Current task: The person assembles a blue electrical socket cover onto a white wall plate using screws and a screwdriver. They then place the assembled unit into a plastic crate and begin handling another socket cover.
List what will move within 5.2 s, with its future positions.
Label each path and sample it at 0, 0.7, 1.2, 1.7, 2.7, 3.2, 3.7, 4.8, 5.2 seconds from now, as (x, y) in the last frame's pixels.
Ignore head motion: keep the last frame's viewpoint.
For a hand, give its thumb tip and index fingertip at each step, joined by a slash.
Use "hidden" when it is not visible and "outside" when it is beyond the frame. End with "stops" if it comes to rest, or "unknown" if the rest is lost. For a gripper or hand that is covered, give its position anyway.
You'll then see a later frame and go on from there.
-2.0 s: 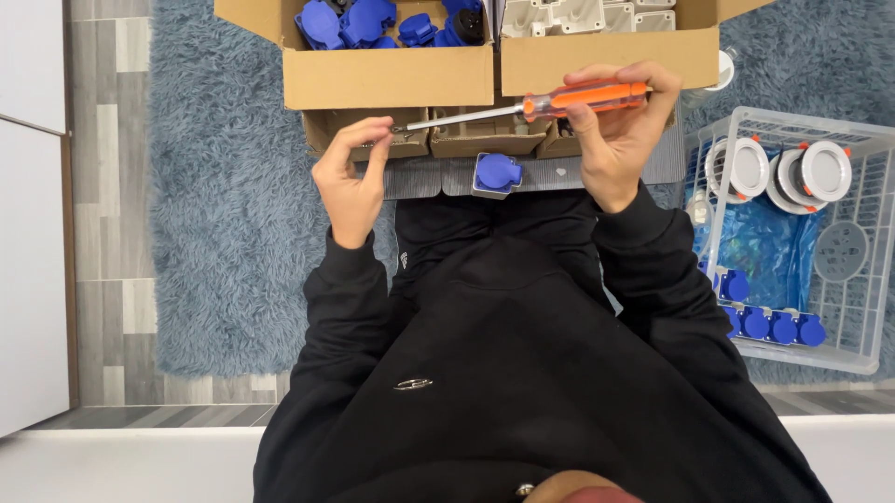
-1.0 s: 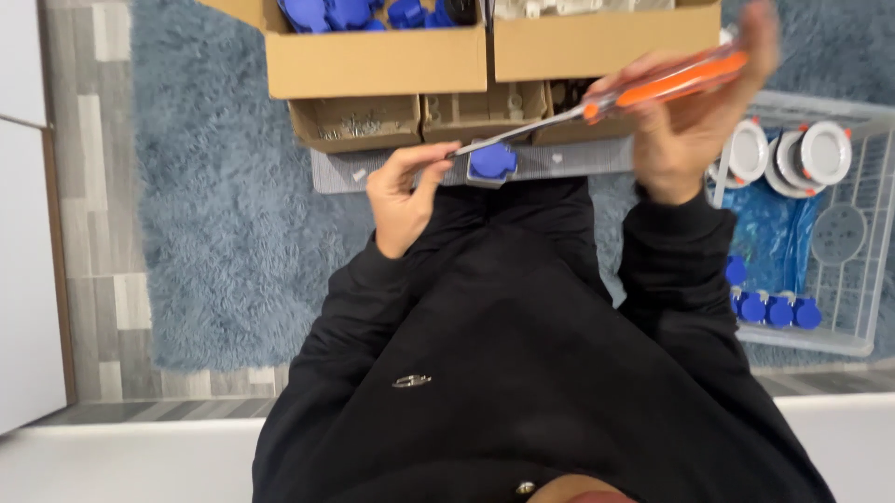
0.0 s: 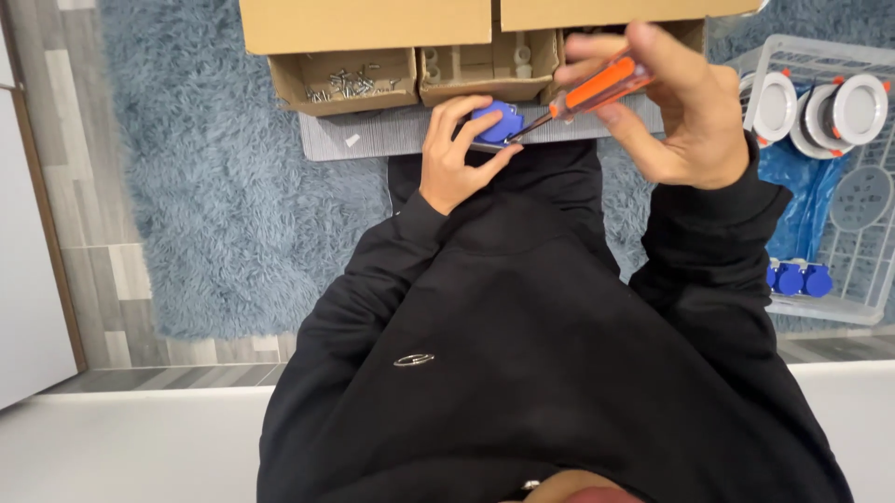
orange-handled screwdriver: (566, 103) (559, 104) (554, 110) (565, 108) (559, 124) (559, 106) (557, 116) (554, 125) (558, 115)
right hand: (593, 111)/(633, 33) (560, 107)/(576, 32) (529, 123)/(565, 53) (568, 116)/(558, 42) (585, 139)/(555, 53) (501, 106)/(553, 44) (584, 128)/(552, 39) (545, 142)/(543, 74) (539, 121)/(556, 44)

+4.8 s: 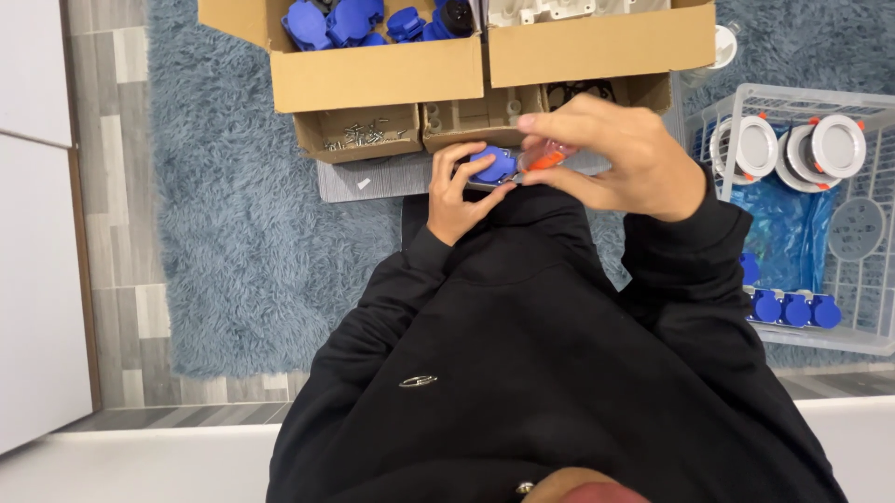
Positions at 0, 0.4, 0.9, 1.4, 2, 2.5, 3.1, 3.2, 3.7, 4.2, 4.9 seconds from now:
orange-handled screwdriver: (537, 159) (540, 151) (535, 153) (532, 160) (537, 115) (433, 125) (440, 122) (440, 122) (507, 107) (520, 113) (558, 129)
small metal screw: hidden hidden hidden hidden hidden hidden hidden hidden (384, 115) (388, 125) (411, 160)
left hand: (510, 183)/(491, 158) (511, 185)/(491, 159) (510, 184)/(491, 157) (511, 185)/(490, 160) (511, 182)/(492, 158) (504, 186)/(488, 158) (468, 175)/(449, 156) (444, 166)/(427, 150) (393, 136)/(374, 106) (387, 132)/(383, 116) (412, 168)/(408, 154)
right hand: (532, 175)/(524, 118) (526, 157)/(533, 94) (518, 157)/(529, 111) (536, 173)/(530, 121) (558, 118)/(619, 77) (443, 141)/(457, 110) (448, 135)/(464, 95) (452, 133)/(472, 94) (528, 117)/(574, 88) (554, 116)/(603, 92) (602, 126)/(650, 96)

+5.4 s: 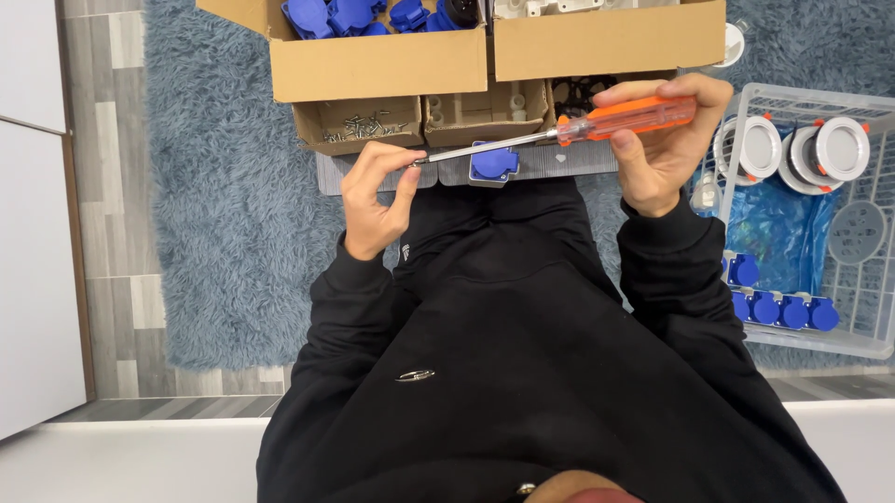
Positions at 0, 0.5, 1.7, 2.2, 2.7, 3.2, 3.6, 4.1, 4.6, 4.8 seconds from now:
orange-handled screwdriver: (571, 130) (574, 137) (443, 165) (413, 141) (425, 137) (451, 138) (458, 139) stops
small metal screw: (420, 161) (421, 165) hidden (470, 165) (476, 163) hidden hidden hidden hidden hidden
left hand: (420, 171)/(422, 157) (420, 172)/(424, 162) (469, 185)/(442, 136) (423, 147)/(355, 108) (437, 146)/(372, 107) (462, 152)/(431, 106) (484, 159)/(446, 101) (466, 146)/(468, 102) (479, 153)/(468, 98) (474, 133)/(462, 89)
right hand: (614, 128)/(669, 96) (614, 139)/(677, 108) (497, 191)/(510, 133) (481, 184)/(496, 147) stops

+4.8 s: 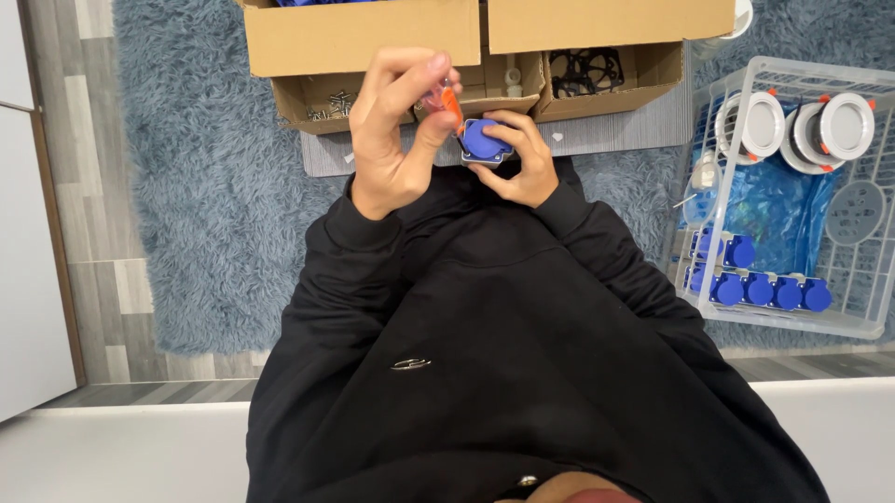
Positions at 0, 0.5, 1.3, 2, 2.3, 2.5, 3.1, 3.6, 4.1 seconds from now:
left hand: (463, 112)/(448, 64) (467, 113)/(447, 61) (447, 107)/(449, 58) (446, 117)/(456, 69) (474, 115)/(459, 62) (458, 119)/(462, 68) (473, 128)/(463, 69) (470, 124)/(460, 66) (457, 113)/(460, 64)

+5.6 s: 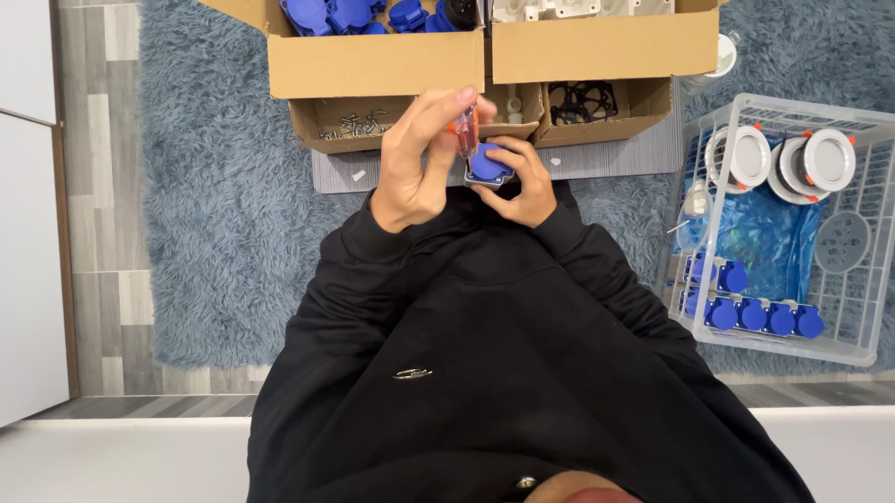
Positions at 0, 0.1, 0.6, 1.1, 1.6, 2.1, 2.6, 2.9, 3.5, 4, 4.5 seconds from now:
orange-handled screwdriver: (467, 134) (467, 131) (469, 129) (304, 134) (339, 120) (344, 122) (302, 139) (315, 175) (352, 176) (232, 176) (236, 169)
small metal screw: hidden hidden hidden hidden hidden hidden (389, 112) (450, 147) (470, 165) (372, 115) (380, 112)
left hand: (470, 138)/(476, 96) (486, 149)/(477, 94) (492, 152)/(480, 92) (304, 131)/(187, 132) (348, 118)/(280, 107) (351, 118)/(288, 101) (293, 139)/(196, 150) (288, 180)/(171, 191) (330, 184)/(224, 175) (200, 194)/(78, 228) (203, 186)/(86, 218)
right hand: (475, 186)/(490, 148) (475, 185)/(490, 148) (476, 185)/(489, 147) (474, 185)/(489, 149) (472, 182)/(487, 150) (472, 183)/(487, 151) (475, 181)/(488, 150) (485, 182)/(491, 151) (478, 168)/(473, 160) (394, 121)/(380, 108) (404, 119)/(395, 114)

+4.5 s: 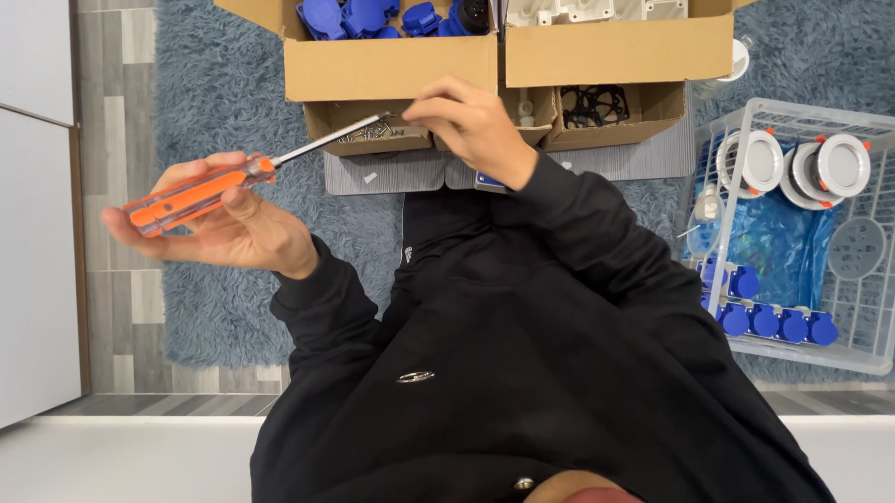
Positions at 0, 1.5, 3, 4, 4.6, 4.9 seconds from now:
orange-handled screwdriver: (255, 170) (389, 166) (421, 104) (481, 90) stops
small metal screw: (394, 115) (524, 142) (475, 140) (482, 151) stops
left hand: (222, 187)/(111, 217) (366, 174)/(264, 166) (431, 104)/(373, 63) (470, 70)/(485, 22) (482, 74)/(480, 14) (475, 64)/(478, 9)
right hand: (418, 122)/(409, 117) (530, 141)/(536, 138) (479, 186)/(491, 193) stops

